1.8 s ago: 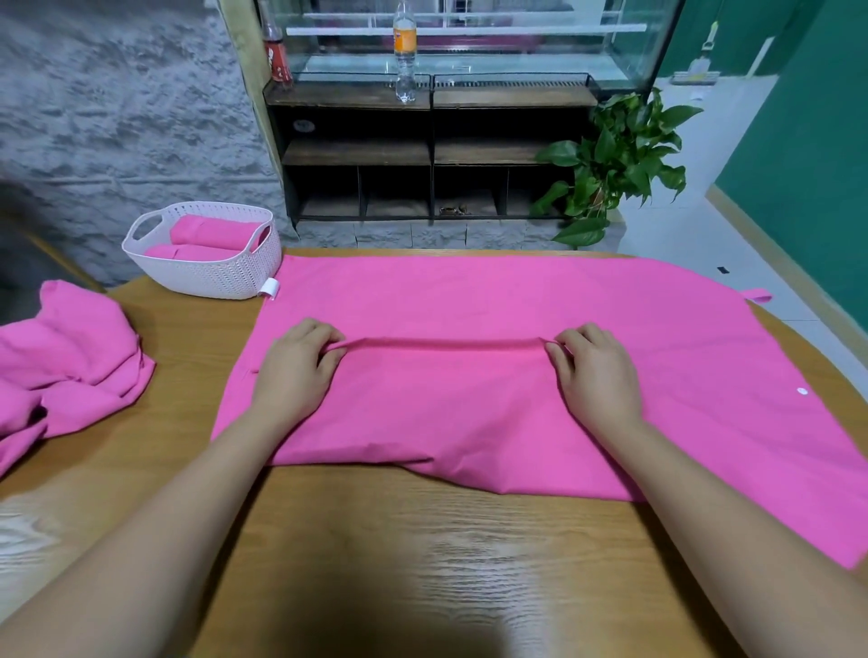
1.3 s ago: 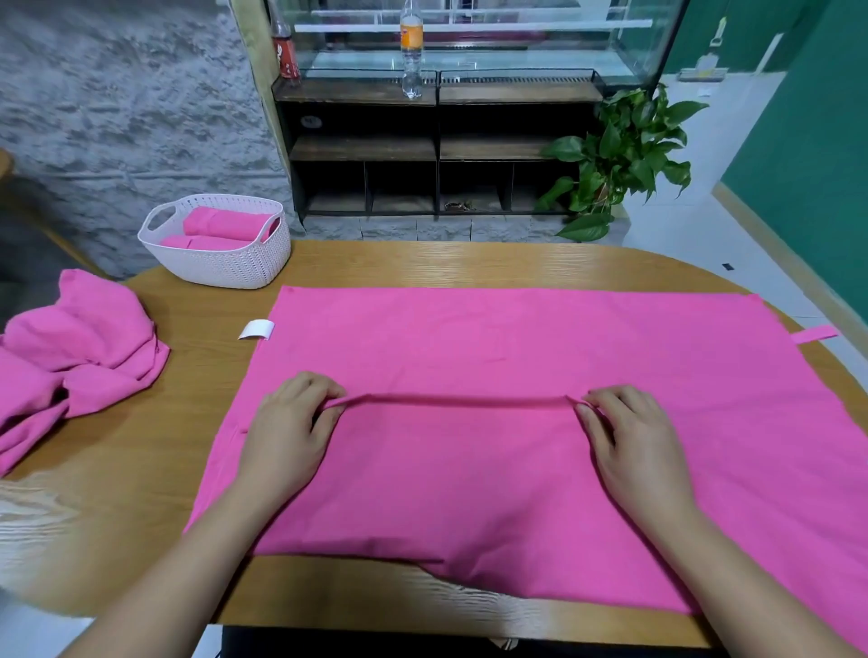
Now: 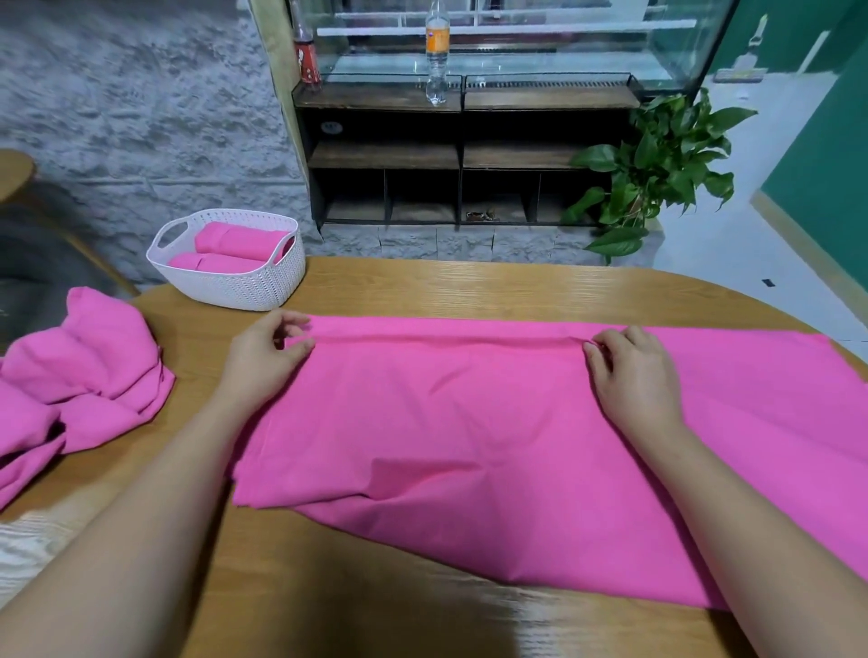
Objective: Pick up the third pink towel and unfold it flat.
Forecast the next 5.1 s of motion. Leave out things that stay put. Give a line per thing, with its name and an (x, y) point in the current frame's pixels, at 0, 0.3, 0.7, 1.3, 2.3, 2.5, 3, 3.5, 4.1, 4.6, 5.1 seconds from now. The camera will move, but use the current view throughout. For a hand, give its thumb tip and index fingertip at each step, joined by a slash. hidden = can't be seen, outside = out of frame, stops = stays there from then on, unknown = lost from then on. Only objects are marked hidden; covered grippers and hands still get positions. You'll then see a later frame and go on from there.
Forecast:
pink towel: (556, 441) (552, 442) (530, 434) (510, 418) (486, 408) (485, 414) (480, 419) (466, 431) (461, 443) stops
left hand: (310, 344)/(308, 326) (289, 353)/(300, 327) (286, 332)/(280, 312) (285, 324)/(270, 309) (274, 395)/(259, 377) (272, 437)/(262, 393) (237, 468)/(238, 421) (183, 475)/(154, 470) (221, 509)/(194, 481) (200, 528)/(191, 494) (211, 518)/(216, 471)
right hand: (596, 349)/(607, 354) (531, 351)/(533, 335) (410, 339)/(424, 339) (303, 323)/(314, 330) (309, 309)/(324, 314) (309, 309)/(326, 313) (309, 311)/(326, 314) (310, 316)/(322, 315) (319, 326)/(326, 316) stops

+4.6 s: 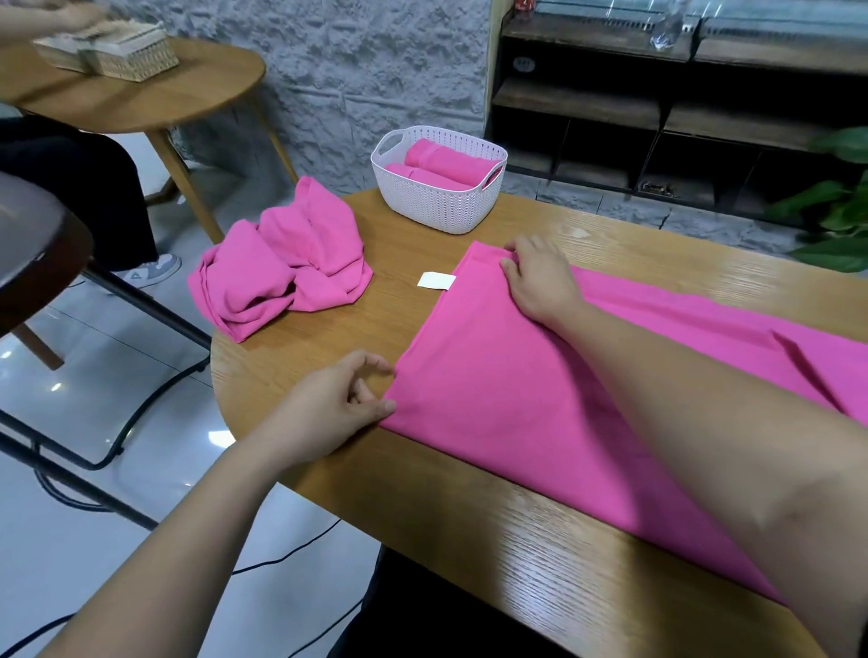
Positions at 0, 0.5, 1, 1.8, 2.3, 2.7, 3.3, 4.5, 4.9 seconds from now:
pink towel: (637, 414) (638, 413) (638, 414) (623, 416) (613, 415) (617, 413) (620, 401) (655, 407) (652, 407)
left hand: (398, 401)/(392, 371) (418, 395)/(421, 359) (411, 377)/(399, 385) (407, 377)/(390, 392) (398, 380)/(375, 404) (418, 367)/(376, 379) (395, 322)/(385, 333) (514, 258)/(510, 257) (552, 271)/(560, 263)
right hand: (506, 258)/(510, 255) (506, 259)/(512, 257) (507, 257)/(511, 257) (511, 243)/(516, 249) (492, 247)/(505, 253) (496, 243)/(515, 250) (533, 268)/(547, 271) (778, 366)/(782, 349) (844, 371)/(857, 359)

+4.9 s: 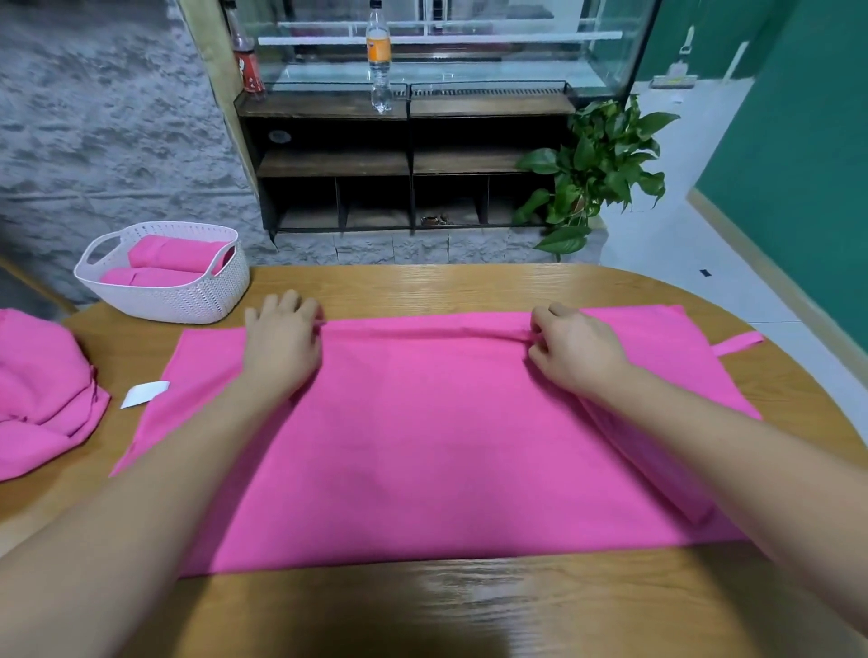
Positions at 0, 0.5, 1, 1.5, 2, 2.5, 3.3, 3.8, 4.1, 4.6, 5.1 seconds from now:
pink towel: (427, 427) (459, 424) (468, 427) (465, 424) (462, 421) (468, 415) (462, 407) (456, 409) (453, 413) (451, 410) (460, 405)
left hand: (308, 334)/(313, 324) (505, 347)/(514, 334) (522, 335)/(514, 335) (513, 332)/(508, 333) (498, 329)/(493, 330) (472, 311)/(459, 319) (412, 303)/(405, 311) (372, 321)/(367, 320) (366, 319)/(357, 320) (342, 310)/(336, 309) (440, 358)/(431, 332)
right hand: (539, 345)/(544, 334) (611, 382)/(618, 366) (694, 394)/(697, 387) (695, 337)/(689, 337) (671, 305)/(668, 308) (682, 300)/(676, 307) (692, 301)/(698, 311) (538, 315)/(537, 301) (517, 327)/(521, 318) (524, 326)/(527, 324) (525, 342)/(534, 312)

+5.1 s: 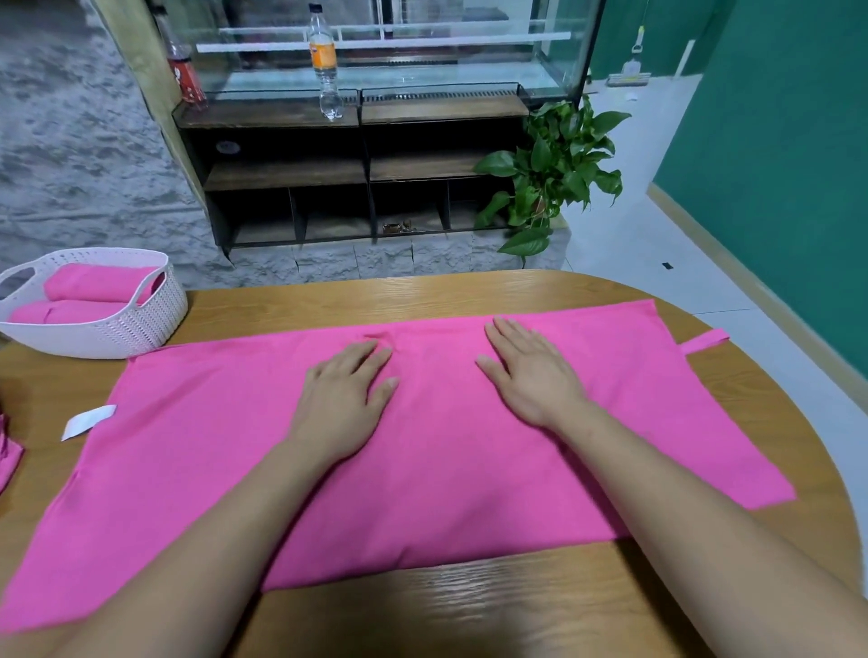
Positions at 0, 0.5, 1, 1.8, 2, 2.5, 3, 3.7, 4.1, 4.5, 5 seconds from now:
pink towel: (418, 427) (422, 424) (421, 424) (409, 430) (408, 430) (410, 431) (416, 443) (430, 454) stops
left hand: (392, 380)/(384, 352) (370, 356)/(346, 323) (475, 415)/(464, 369) (347, 436)/(340, 393) (342, 439)/(337, 394) (202, 467)/(193, 423) (315, 420)/(303, 382) (449, 396)/(440, 353) (336, 377)/(328, 340) (260, 361)/(252, 331) (270, 355)/(268, 340)
right hand: (482, 356)/(491, 323) (605, 324)/(624, 299) (496, 414)/(509, 372) (566, 409)/(588, 368) (425, 408)/(440, 361) (383, 412)/(400, 365) (398, 420)/(420, 369) (492, 382)/(506, 350) (490, 387)/(504, 351) (489, 387)/(504, 353) (502, 378)/(501, 344)

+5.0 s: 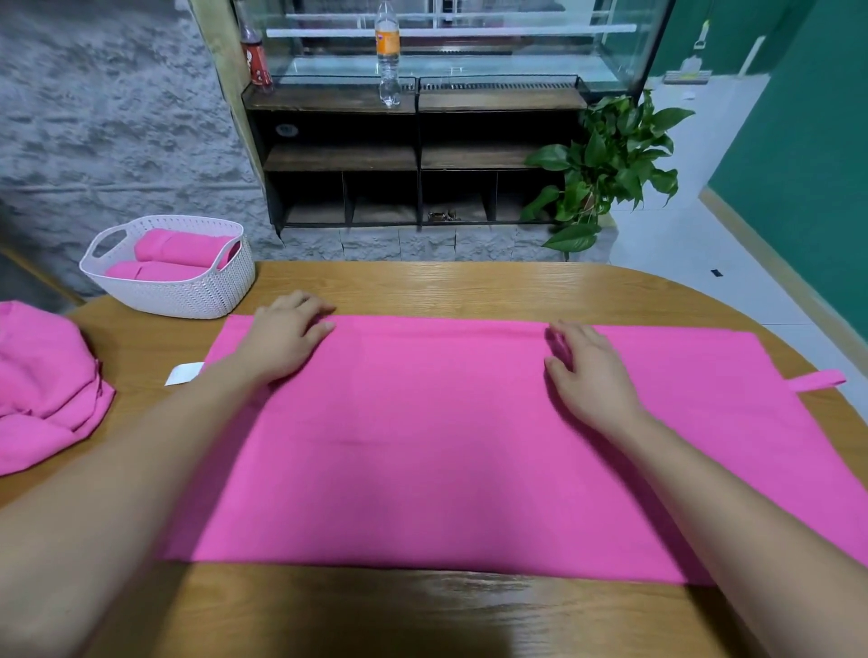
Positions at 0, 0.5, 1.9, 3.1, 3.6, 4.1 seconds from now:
pink towel: (475, 431) (474, 434) (493, 454) (488, 464) (488, 463) (503, 457)
left hand: (332, 325)/(329, 311) (365, 332)/(357, 321) (324, 469)/(331, 464) (182, 511)/(196, 492) (398, 518)/(417, 497) (555, 516)/(562, 496)
right hand: (554, 364)/(554, 332) (564, 343)/(576, 330) (654, 482)/(642, 468) (544, 509)/(532, 494) (552, 510)/(540, 493) (671, 504)/(658, 475)

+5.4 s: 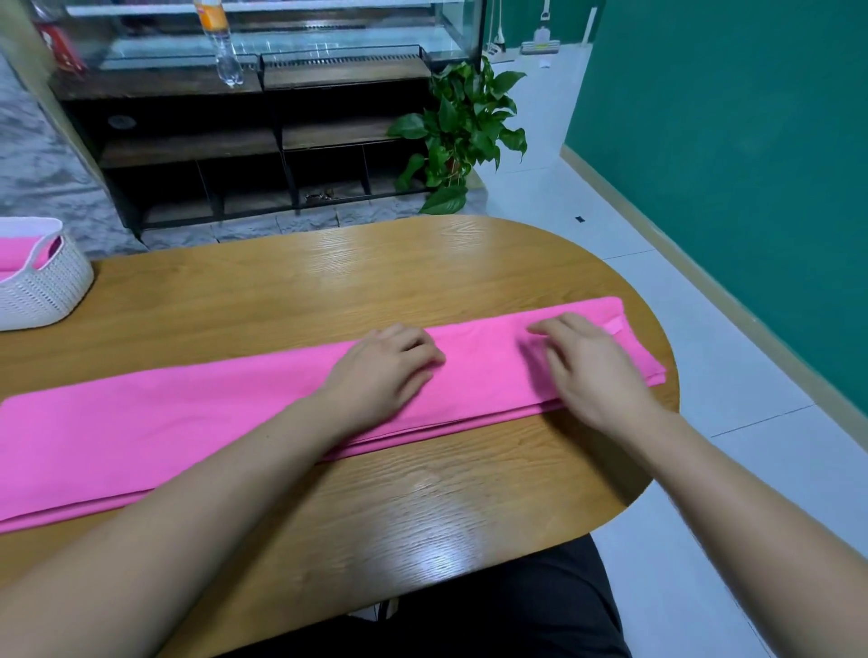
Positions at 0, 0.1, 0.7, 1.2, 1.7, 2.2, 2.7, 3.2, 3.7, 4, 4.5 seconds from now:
pink towel: (359, 393) (361, 391) (360, 391) (361, 393) (350, 395) (330, 366) (322, 353) (308, 330) (299, 307) (288, 308) (285, 313)
left hand: (433, 368)/(438, 359) (426, 378)/(436, 361) (424, 384)/(442, 353) (421, 388)/(431, 356) (295, 397)/(302, 354) (160, 412)/(167, 370) (128, 419)/(140, 379) (116, 415)/(124, 376) (110, 414)/(129, 390) (86, 408)/(93, 378) (85, 431)/(80, 409)
right hand: (547, 343)/(534, 333) (498, 357)/(490, 340) (544, 332)/(559, 298) (426, 359)/(436, 321) (406, 370)/(417, 324) (385, 327)/(387, 296) (348, 375)/(357, 331) (337, 313)/(340, 297) (323, 291)/(332, 271) (246, 381)/(242, 357) (188, 462)/(178, 459)

